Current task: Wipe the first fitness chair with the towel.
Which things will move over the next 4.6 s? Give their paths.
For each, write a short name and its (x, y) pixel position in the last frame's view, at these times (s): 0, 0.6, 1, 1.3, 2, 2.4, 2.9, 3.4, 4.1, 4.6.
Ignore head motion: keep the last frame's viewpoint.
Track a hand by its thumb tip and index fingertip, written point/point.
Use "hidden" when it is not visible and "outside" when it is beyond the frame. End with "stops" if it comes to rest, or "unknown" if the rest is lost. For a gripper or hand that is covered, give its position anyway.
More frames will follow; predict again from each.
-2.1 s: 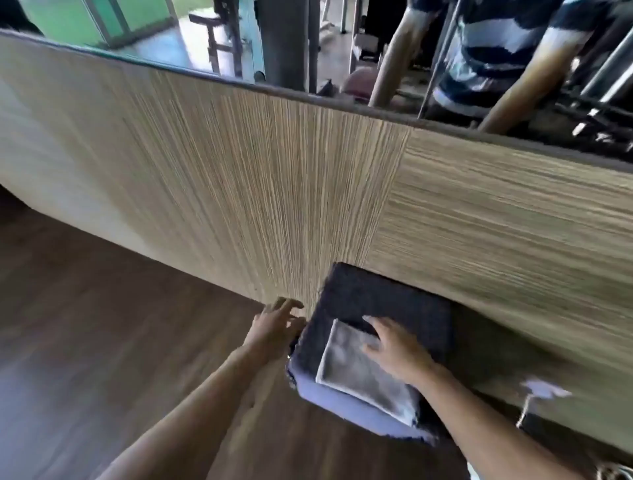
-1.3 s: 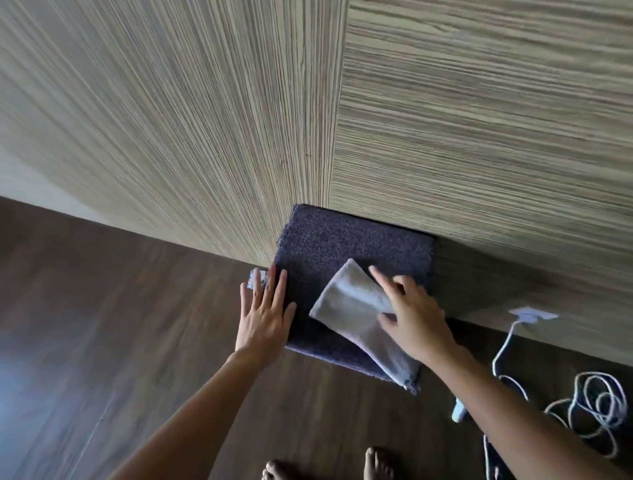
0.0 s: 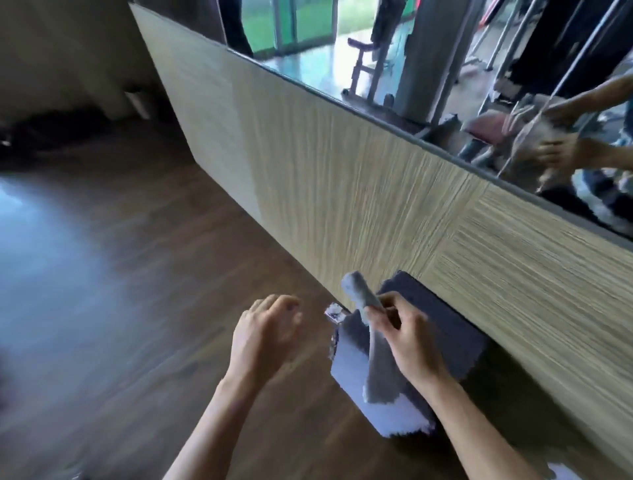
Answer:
small light grey towel: (378, 341) (112, 346) outside outside outside outside outside outside outside outside
left hand: (298, 315)/(296, 309) outside outside outside outside outside outside outside outside outside
right hand: (368, 310)/(370, 312) (81, 340)/(82, 335) outside outside outside outside outside outside outside outside

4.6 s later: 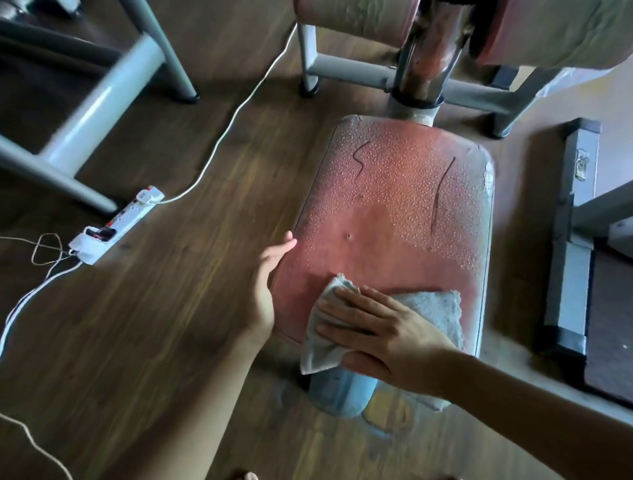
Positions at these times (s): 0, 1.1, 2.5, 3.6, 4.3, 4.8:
small light grey towel: (381, 332) (419, 313) (442, 169) (379, 347) (375, 357) (272, 380)
left hand: (274, 255)/(296, 243) (329, 241)/(307, 213) (329, 232)/(314, 201) (324, 252)/(332, 222) (328, 253)/(338, 220) (326, 259)/(339, 228)
right hand: (343, 348)/(324, 317) (400, 315)/(388, 278) (439, 164)/(427, 141) (349, 340)/(353, 303) (347, 344)/(354, 310) (279, 369)/(287, 353)

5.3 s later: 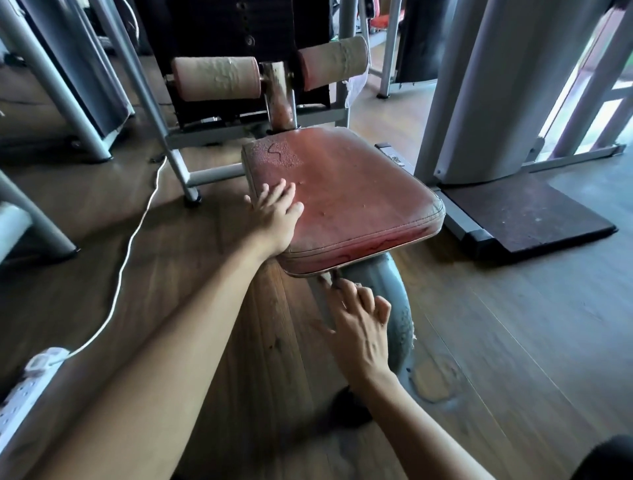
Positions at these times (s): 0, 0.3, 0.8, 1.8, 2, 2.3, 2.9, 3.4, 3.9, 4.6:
small light grey towel: (328, 297) (316, 315) (328, 315) (335, 263) (343, 264) (338, 276) (340, 274) (368, 278) (359, 273) (384, 279)
left hand: (298, 201)/(292, 183) (294, 200)/(293, 182) (292, 196)/(295, 181) (291, 196)/(295, 181) (291, 197)/(295, 181) (291, 196)/(296, 182) (291, 196)/(295, 181) (295, 194)/(297, 182) (314, 195)/(307, 179) (310, 197)/(305, 180)
right hand: (316, 320)/(325, 277) (340, 292)/(341, 280) (354, 311)/(351, 298) (336, 263)/(342, 241) (343, 259)/(349, 242) (348, 267)/(348, 262) (347, 265)/(346, 268) (394, 254)/(398, 250) (372, 256)/(372, 247) (416, 249)/(417, 247)

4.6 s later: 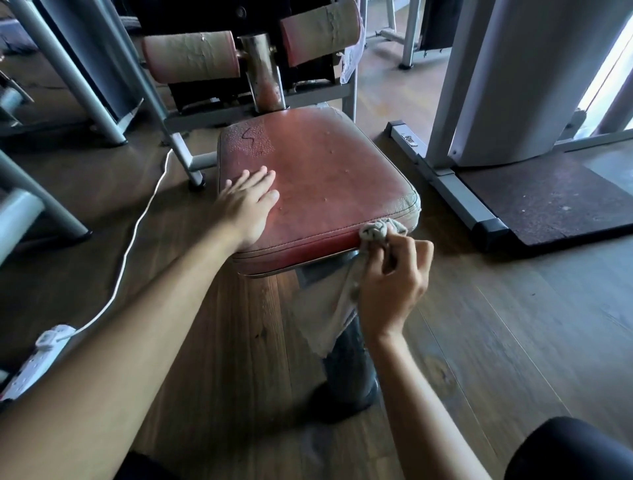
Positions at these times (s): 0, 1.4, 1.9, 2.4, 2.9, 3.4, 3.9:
small light grey towel: (344, 282) (462, 201) (412, 140) (440, 157) (460, 187) (435, 207) (395, 174)
left hand: (272, 189)/(272, 170) (306, 189)/(294, 170) (315, 183)/(304, 167) (314, 188)/(299, 164) (330, 175)/(309, 160) (337, 172)/(312, 161) (334, 171)/(312, 163)
right hand: (382, 249)/(382, 247) (453, 163)/(467, 143) (420, 118)/(422, 100) (451, 118)/(447, 113) (458, 159)/(451, 153) (441, 203)/(427, 195) (405, 171)/(393, 158)

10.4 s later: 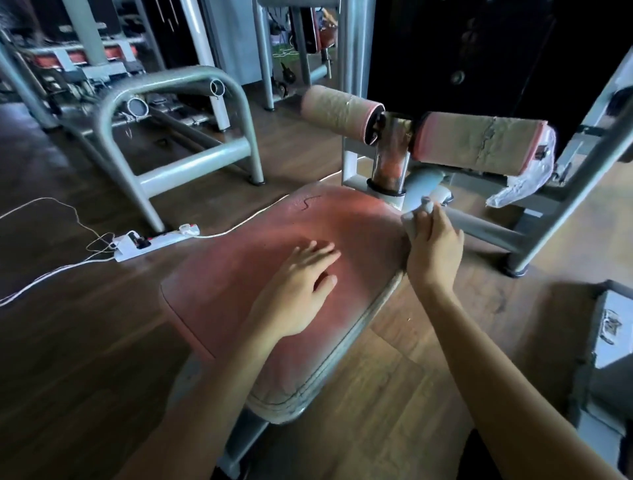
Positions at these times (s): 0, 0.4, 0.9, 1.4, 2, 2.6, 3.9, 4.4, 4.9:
small light grey towel: (415, 218) (384, 228) (407, 234) (386, 200) (403, 226) (400, 228) (358, 194) (361, 194) (319, 181)
left hand: (334, 273)/(340, 246) (331, 275)/(335, 252) (334, 256)/(341, 248) (339, 252)/(346, 233) (346, 249)/(350, 227) (346, 247)/(349, 225) (315, 248)/(322, 225) (314, 248)/(321, 224) (296, 256)/(299, 234)
right hand: (423, 212)/(419, 206) (388, 234)/(393, 216) (411, 222)/(400, 216) (384, 188)/(378, 204) (401, 208)/(393, 210) (397, 204)/(400, 223) (362, 188)/(364, 201) (368, 190)/(367, 203) (326, 177)/(330, 191)

